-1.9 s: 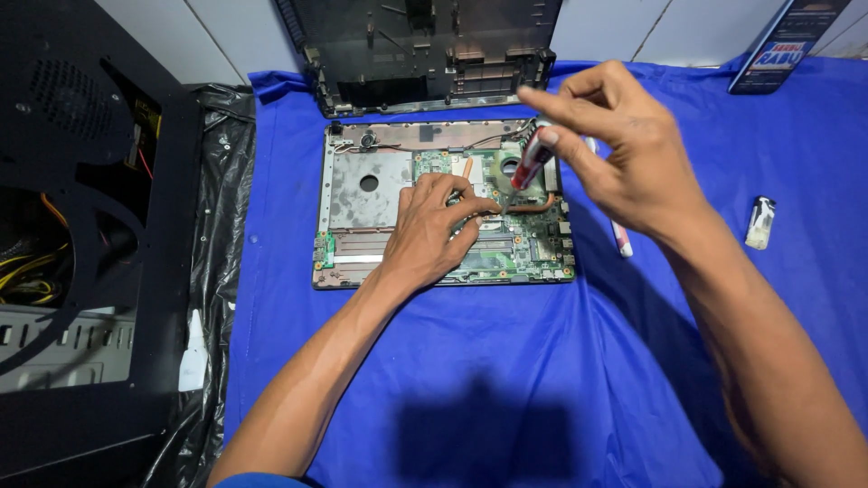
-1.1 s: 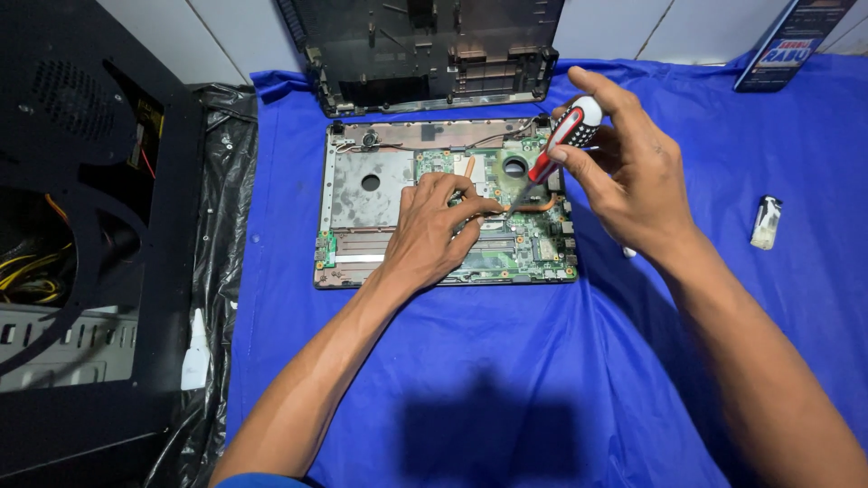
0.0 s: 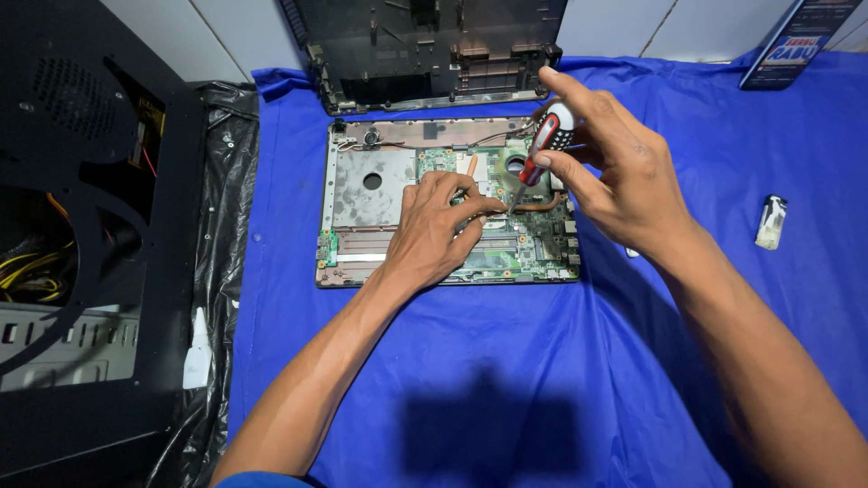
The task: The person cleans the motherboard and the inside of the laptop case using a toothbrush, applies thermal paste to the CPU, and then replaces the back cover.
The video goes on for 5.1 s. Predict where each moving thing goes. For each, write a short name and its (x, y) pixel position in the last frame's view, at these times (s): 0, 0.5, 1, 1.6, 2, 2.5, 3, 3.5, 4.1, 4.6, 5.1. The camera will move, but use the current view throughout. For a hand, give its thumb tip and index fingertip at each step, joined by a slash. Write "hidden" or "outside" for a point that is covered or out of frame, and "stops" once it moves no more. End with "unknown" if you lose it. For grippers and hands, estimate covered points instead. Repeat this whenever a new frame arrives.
left hand: (473, 222)/(504, 210) (473, 222)/(503, 207) (473, 221)/(503, 208) (474, 220)/(502, 209) (476, 219)/(505, 209) (475, 223)/(505, 210) (475, 221)/(501, 209) (474, 222)/(504, 210) (476, 220)/(504, 209) (474, 221)/(502, 209) (476, 211)/(485, 198)
right hand: (538, 152)/(545, 77) (543, 145)/(531, 83) (556, 123)/(537, 78) (552, 138)/(534, 99) (563, 136)/(545, 71) (571, 130)/(547, 70) (573, 130)/(546, 78) (571, 125)/(551, 68) (565, 119)/(550, 81) (545, 144)/(540, 94) (550, 132)/(546, 83)

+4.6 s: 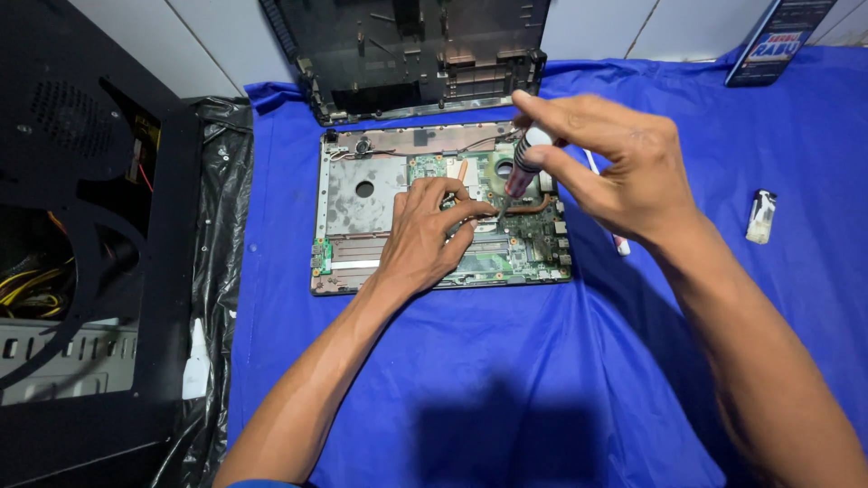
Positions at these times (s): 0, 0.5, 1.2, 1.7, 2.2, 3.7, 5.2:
stars-and-stripes screwdriver: (523, 169) (526, 165) (523, 164) (527, 162) (520, 168) (514, 146) (495, 148)
left hand: (466, 225)/(492, 212) (467, 215)/(476, 202) (460, 216)/(468, 204) (461, 217)/(476, 194) stops
right hand: (527, 147)/(519, 99) (531, 135)/(525, 88) (538, 130)/(516, 93) (549, 125)/(529, 89) (534, 136)/(519, 97) (520, 134)/(530, 75) (495, 118)/(491, 67)

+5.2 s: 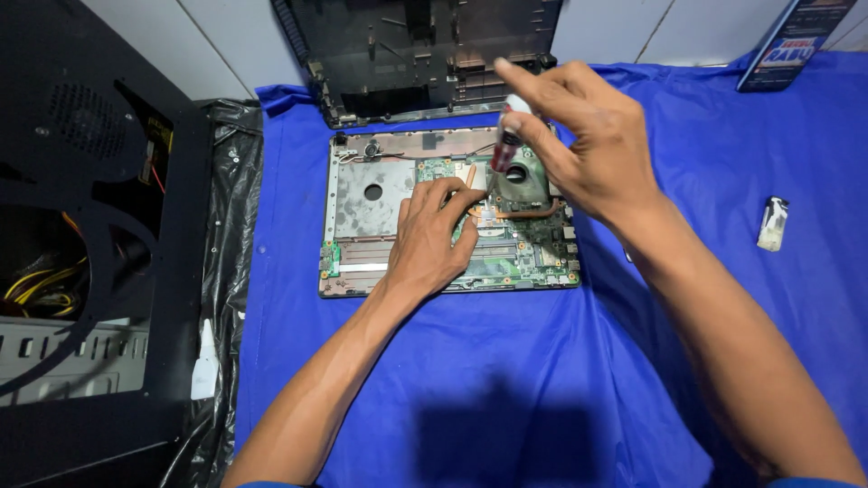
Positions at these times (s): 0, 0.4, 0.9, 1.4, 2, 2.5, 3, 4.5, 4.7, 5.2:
stars-and-stripes screwdriver: (506, 146) (499, 147) (508, 151) (526, 143) (504, 149) (486, 145) (489, 146) stops
left hand: (471, 220)/(482, 195) (471, 221)/(480, 195) (490, 192)/(484, 144) (524, 137)/(545, 88) (506, 100)/(519, 86) (499, 92)/(489, 81) (492, 98)/(489, 83) (490, 102)/(494, 84) (514, 108)/(501, 87) (513, 124)/(493, 89)
right hand: (507, 117)/(504, 65) (515, 114)/(489, 71) (499, 122)/(510, 86) (552, 234)/(537, 221) (549, 238)/(535, 221) (550, 239)/(533, 220) (545, 241)/(550, 228) (519, 259)/(511, 229) stops

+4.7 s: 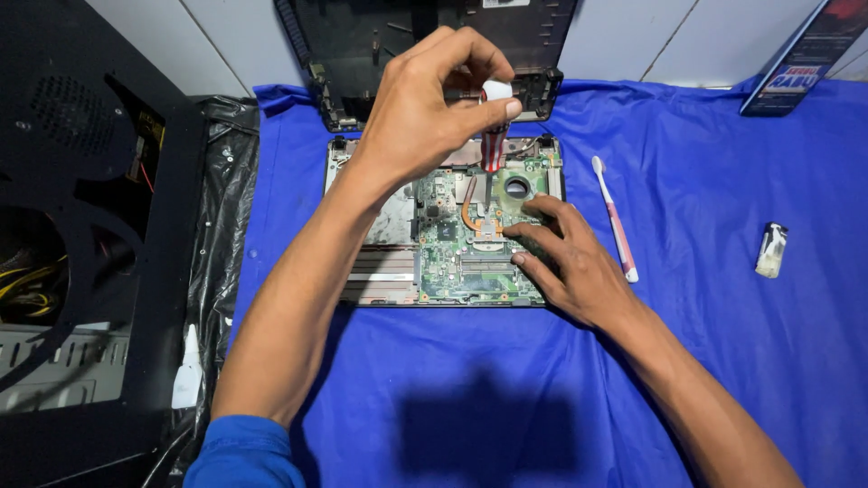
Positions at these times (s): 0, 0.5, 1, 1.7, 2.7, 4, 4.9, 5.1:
stars-and-stripes screwdriver: (492, 146) (491, 145) (422, 130) (444, 164) (450, 174) (455, 182) stops
left hand: (516, 102)/(504, 81) (514, 119)/(495, 82) (422, 100)/(389, 58) (449, 143)/(427, 109) (450, 156)/(442, 116) (462, 146)/(454, 127) (443, 151)/(460, 129) (465, 145)/(460, 130)
right hand: (517, 256)/(508, 229) (516, 255)/(507, 230) (500, 259)/(490, 237) (494, 259)/(485, 237) stops

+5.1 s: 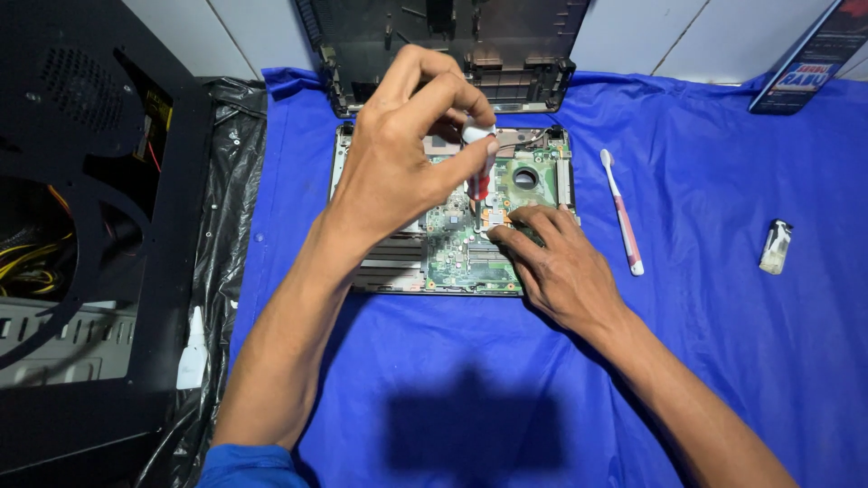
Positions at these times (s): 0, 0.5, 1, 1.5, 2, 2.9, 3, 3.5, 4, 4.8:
stars-and-stripes screwdriver: (479, 178) (476, 173) (480, 172) (476, 172) (477, 175) (482, 178) (489, 179) (496, 176) stops
left hand: (489, 135)/(486, 119) (474, 133)/(477, 123) (488, 139)/(494, 118) (473, 135)/(483, 112) (466, 141)/(486, 116) (476, 153)/(491, 123) (469, 155)/(505, 124) (486, 164)/(516, 126) (490, 158)/(503, 134) (512, 178)/(498, 113)
right hand: (509, 251)/(494, 231) (510, 252)/(493, 233) (512, 253)/(494, 232) (512, 252)/(491, 232) (511, 254)/(487, 231) (513, 255)/(489, 229) (516, 256)/(490, 229) (517, 258)/(490, 229) (515, 258)/(489, 227) (527, 235)/(538, 178)

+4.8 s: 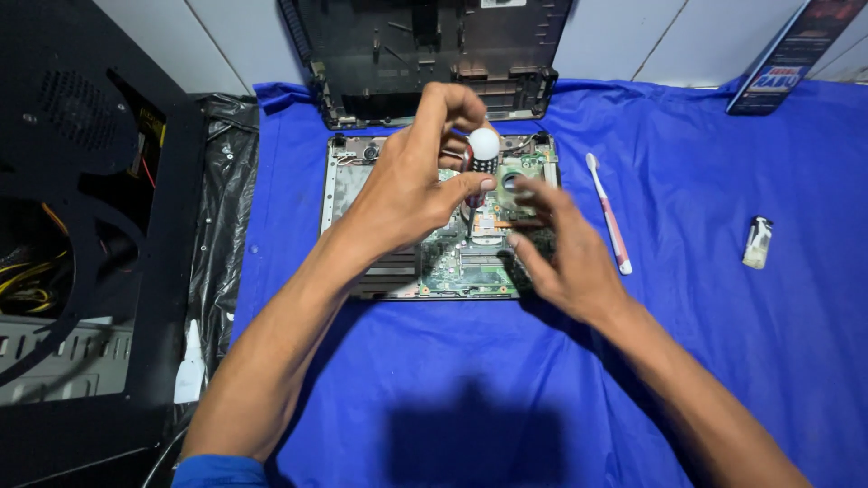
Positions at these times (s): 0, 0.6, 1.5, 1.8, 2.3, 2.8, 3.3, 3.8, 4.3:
stars-and-stripes screwdriver: (479, 180) (479, 191) (518, 136) (511, 150) (503, 152) (502, 155) (497, 151) (538, 140) (552, 175)
left hand: (494, 182)/(477, 121) (455, 230)/(460, 212) (452, 225)/(477, 201) (453, 229)/(477, 207) (452, 229)/(476, 208) (453, 231)/(476, 208) (452, 230)/(476, 209) (453, 230)/(489, 208) (459, 232)/(497, 229)
right hand: (512, 237)/(521, 182) (494, 186)/(477, 139) (533, 117)/(530, 74) (526, 129)/(523, 87) (513, 130)/(503, 77) (516, 138)/(506, 84) (505, 130)/(491, 84) (529, 132)/(551, 71) (551, 162)/(576, 109)

